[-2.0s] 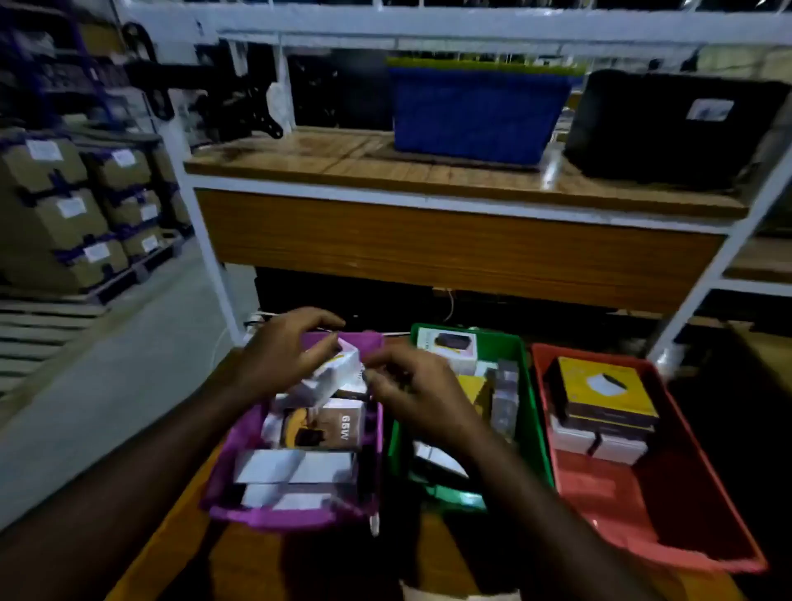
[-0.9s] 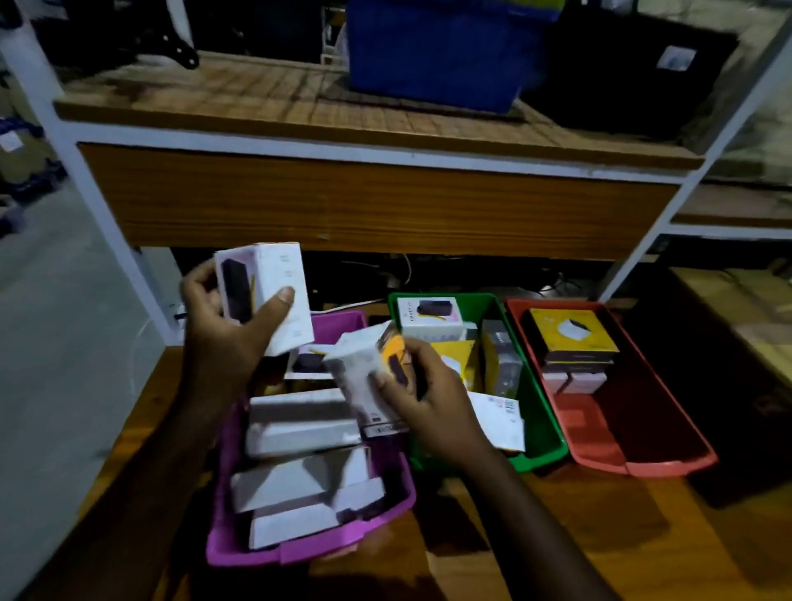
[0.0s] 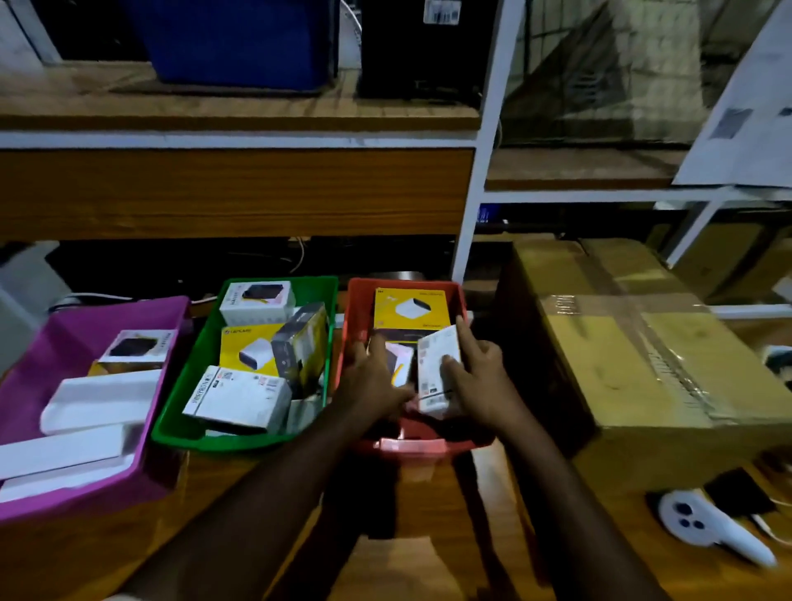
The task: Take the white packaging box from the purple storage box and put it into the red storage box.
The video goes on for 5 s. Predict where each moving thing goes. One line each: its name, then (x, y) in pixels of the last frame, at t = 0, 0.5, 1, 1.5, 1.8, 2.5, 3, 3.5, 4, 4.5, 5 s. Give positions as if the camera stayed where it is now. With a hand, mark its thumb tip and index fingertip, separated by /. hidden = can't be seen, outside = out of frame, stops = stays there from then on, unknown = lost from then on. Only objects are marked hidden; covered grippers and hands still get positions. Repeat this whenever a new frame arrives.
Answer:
white Halley charger box: (396, 364) (385, 372) (389, 392) (393, 391) (395, 389) (403, 383) (382, 389) stops
white and brown 65W charger box: (439, 369) (412, 392) (431, 374) (429, 371) (431, 369) (431, 366) (433, 394) stops
white Halley charger box: (136, 348) (136, 348) (136, 348) (136, 348) (136, 348) (136, 348) (136, 348) (142, 344) (116, 324) (229, 313) (394, 369)
left hand: (415, 387)/(385, 343) (400, 397)/(376, 357) (409, 422)/(401, 394) (387, 426)/(384, 392) (384, 424)/(385, 387) (405, 407)/(401, 355) (241, 344)/(251, 330) (130, 360)/(142, 315) (121, 349)/(124, 307) (229, 320)/(222, 314) (370, 410)/(368, 356)
right hand: (446, 354)/(457, 310) (434, 399)/(429, 346) (417, 414)/(422, 388) (424, 410)/(421, 379) (431, 400)/(423, 379) (415, 408)/(413, 384) (271, 358)/(252, 351) (83, 362)/(84, 356) (82, 365)/(71, 359) (203, 342)/(263, 288) (369, 390)/(413, 356)

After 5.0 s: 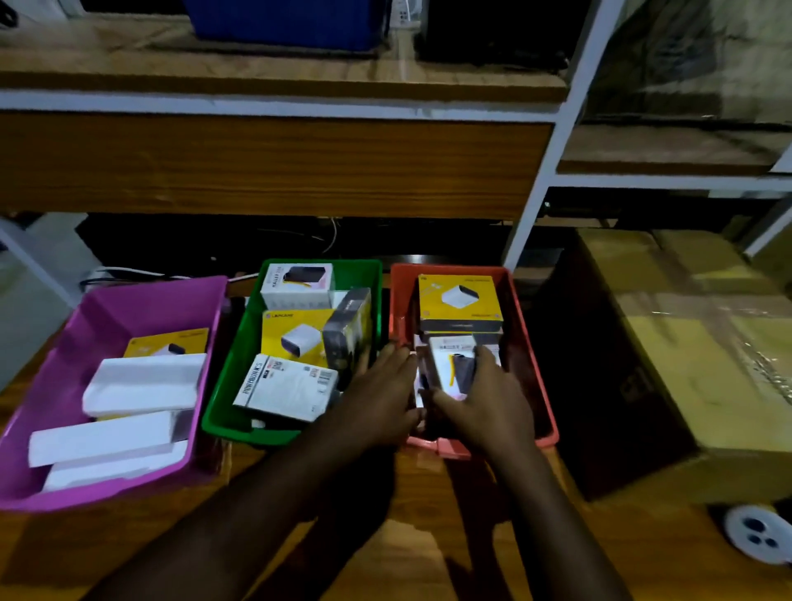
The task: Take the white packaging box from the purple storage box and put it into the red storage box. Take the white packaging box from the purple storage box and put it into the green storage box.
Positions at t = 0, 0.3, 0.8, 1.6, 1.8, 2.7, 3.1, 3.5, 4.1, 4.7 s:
white Halley charger box: (421, 382) (421, 382) (443, 380) (441, 372) (439, 379) (433, 412) stops
white Halley charger box: (455, 367) (482, 357) (474, 364) (485, 353) (494, 366) stops
white Portronics charger box: (287, 389) (287, 389) (287, 389) (287, 389) (287, 389) (411, 335) (434, 367) (442, 352) (448, 364) (448, 364)
plain white carton: (145, 384) (145, 384) (145, 384) (145, 384) (145, 384) (145, 384) (145, 384) (145, 384) (145, 384) (127, 382)
plain white carton: (104, 437) (104, 437) (104, 437) (104, 437) (104, 437) (104, 437) (104, 437) (104, 437) (104, 437) (120, 439)
left hand: (426, 407)/(422, 349) (439, 413)/(436, 354) (423, 404)/(428, 386) (443, 393)/(443, 374) (339, 369)/(355, 344) (302, 400)/(295, 356) (362, 389)/(341, 325) (358, 390)/(340, 334) (313, 383)/(308, 340) (106, 425)/(97, 392)
right hand: (428, 388)/(471, 352) (462, 372)/(495, 352) (462, 403)/(482, 356) (451, 383)/(469, 349) (396, 372)/(382, 356) (404, 359)/(429, 309) (410, 398)/(440, 372) (412, 389)/(433, 351) (334, 358)/(329, 339) (121, 394)/(128, 352)

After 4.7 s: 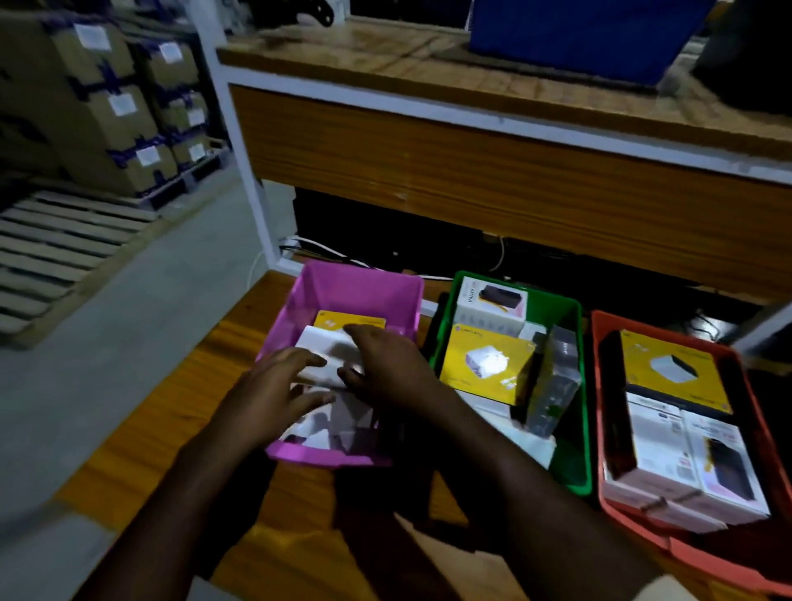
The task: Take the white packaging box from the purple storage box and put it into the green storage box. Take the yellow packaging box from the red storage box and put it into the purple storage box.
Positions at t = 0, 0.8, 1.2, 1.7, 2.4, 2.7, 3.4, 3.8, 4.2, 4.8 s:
plain white carton: (328, 354) (330, 307) (512, 373) (515, 423) (486, 420) (472, 425) (484, 437) stops
plain white carton: (324, 408) (330, 383) (385, 335) (505, 349) (510, 376) (507, 387) stops
yellow Lapcare box: (674, 371) (674, 371) (674, 371) (674, 371) (674, 371) (674, 371) (671, 364) (662, 361) (670, 347) (602, 308)
left hand: (330, 396)/(324, 362) (318, 401)/(332, 355) (368, 356)/(375, 316) (484, 369)/(491, 327) (489, 354)/(505, 346) (476, 380)/(489, 371) (708, 397)/(689, 384) (663, 385)/(630, 378) (661, 361)/(627, 359) (581, 296)/(571, 307)
right hand: (343, 371)/(349, 332) (334, 347)/(367, 304) (538, 440)/(559, 351) (557, 486)/(566, 400) (546, 467)/(550, 405) (535, 463)/(530, 421) (663, 382)/(685, 405) (674, 369)/(682, 367) (695, 359)/(721, 350) (654, 345)/(681, 309)

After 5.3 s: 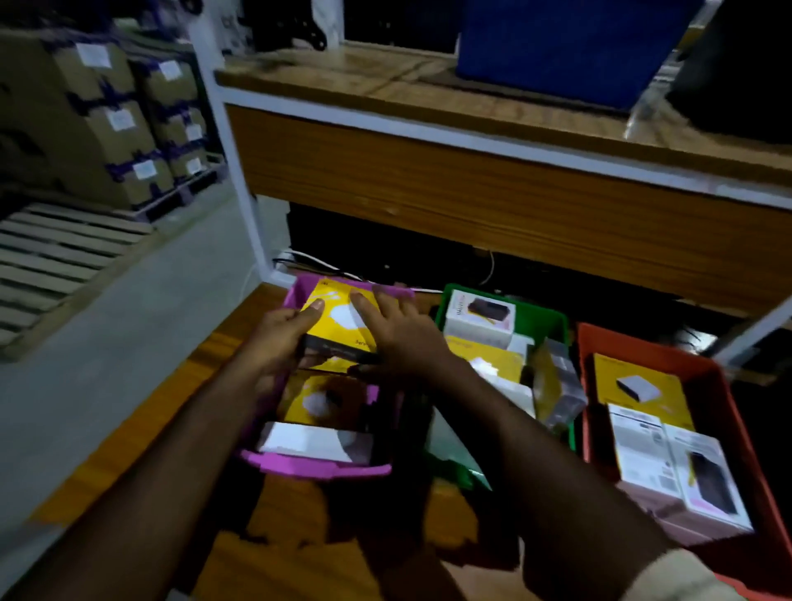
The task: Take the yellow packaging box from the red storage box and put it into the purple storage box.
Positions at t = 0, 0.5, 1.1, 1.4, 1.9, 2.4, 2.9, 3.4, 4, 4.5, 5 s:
plain white carton: (316, 442) (316, 442) (316, 442) (316, 442) (316, 442) (316, 442) (316, 442) (316, 442) (323, 441) (312, 424) (287, 381)
yellow Lapcare box: (343, 317) (321, 335) (331, 331) stops
yellow Lapcare box: (641, 390) (641, 390) (641, 390) (641, 390) (638, 379) (674, 322) (537, 328) (323, 395) (339, 382) (329, 384) (335, 388)
left hand: (326, 305)/(328, 323) (318, 392)/(319, 361) (346, 330)/(357, 318) (517, 351)/(530, 341) (655, 402)/(646, 406) (679, 321)/(660, 326) (521, 303)/(506, 302) (304, 411)/(291, 407) (295, 451)/(307, 432) (284, 440)/(298, 421) (259, 390)/(289, 349)
right hand: (356, 374)/(360, 291) (321, 341)/(328, 323) (385, 341)/(372, 309) (634, 376)/(631, 363) (651, 416)/(658, 429) (722, 340)/(725, 332) (547, 384)/(594, 289) (366, 396)/(384, 352) (365, 382)/(376, 364) (366, 389)/(372, 384) (358, 377)/(364, 365)

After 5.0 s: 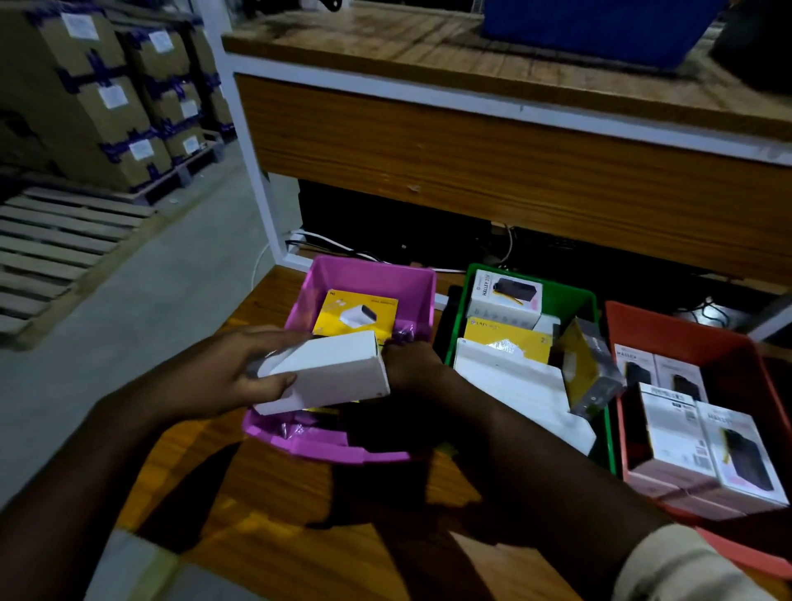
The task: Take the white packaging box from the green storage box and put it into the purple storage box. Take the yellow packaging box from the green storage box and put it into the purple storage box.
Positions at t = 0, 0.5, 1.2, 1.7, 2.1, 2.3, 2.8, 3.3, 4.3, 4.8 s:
plain white carton: (322, 371) (344, 336) (531, 354) (572, 365) (558, 377) (545, 383) (537, 363) (518, 370) stops
yellow Lapcare box: (507, 341) (507, 341) hidden hidden hidden (529, 346) (522, 278) (498, 290) (349, 304) (353, 301)
yellow Lapcare box: (590, 367) (590, 367) (590, 367) (590, 367) (590, 367) (590, 367) (590, 367) (576, 342) (445, 331) (400, 373)
left hand: (294, 380)/(322, 338) (313, 337)/(328, 299) (523, 305)/(512, 317) (508, 325)/(511, 331) unknown
right hand: (385, 363)/(390, 350) (441, 347)/(412, 318) (568, 372)/(585, 334) (623, 409)/(642, 369) (613, 429)/(629, 383) (603, 439)/(615, 390) (548, 414)/(550, 376) (568, 355)/(581, 349) (476, 326)/(486, 302) (430, 364)/(433, 340)

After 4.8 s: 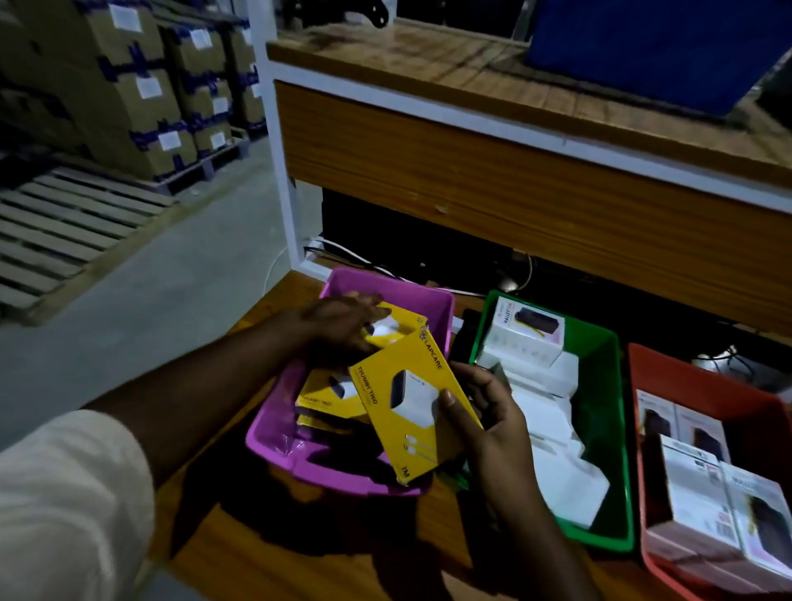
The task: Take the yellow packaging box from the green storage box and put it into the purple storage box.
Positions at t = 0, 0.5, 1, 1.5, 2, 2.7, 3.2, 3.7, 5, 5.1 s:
plain white carton: (542, 415) (542, 415) (542, 415) (542, 415) (542, 415) (542, 415) (542, 415) (542, 415) (519, 404) (526, 408)
yellow Lapcare box: (415, 403) (361, 392) (346, 390) (355, 381) (360, 382) (366, 377) (364, 381) (367, 380) (358, 350) (358, 350)
right hand: (448, 397)/(452, 371) (381, 370)/(388, 356) (356, 419)/(373, 361) (363, 353)/(385, 331) (372, 331)/(370, 328) (399, 315)/(380, 335) (393, 329)/(371, 338) (405, 336)/(387, 344) (525, 402)/(535, 392) (543, 412)/(550, 391)

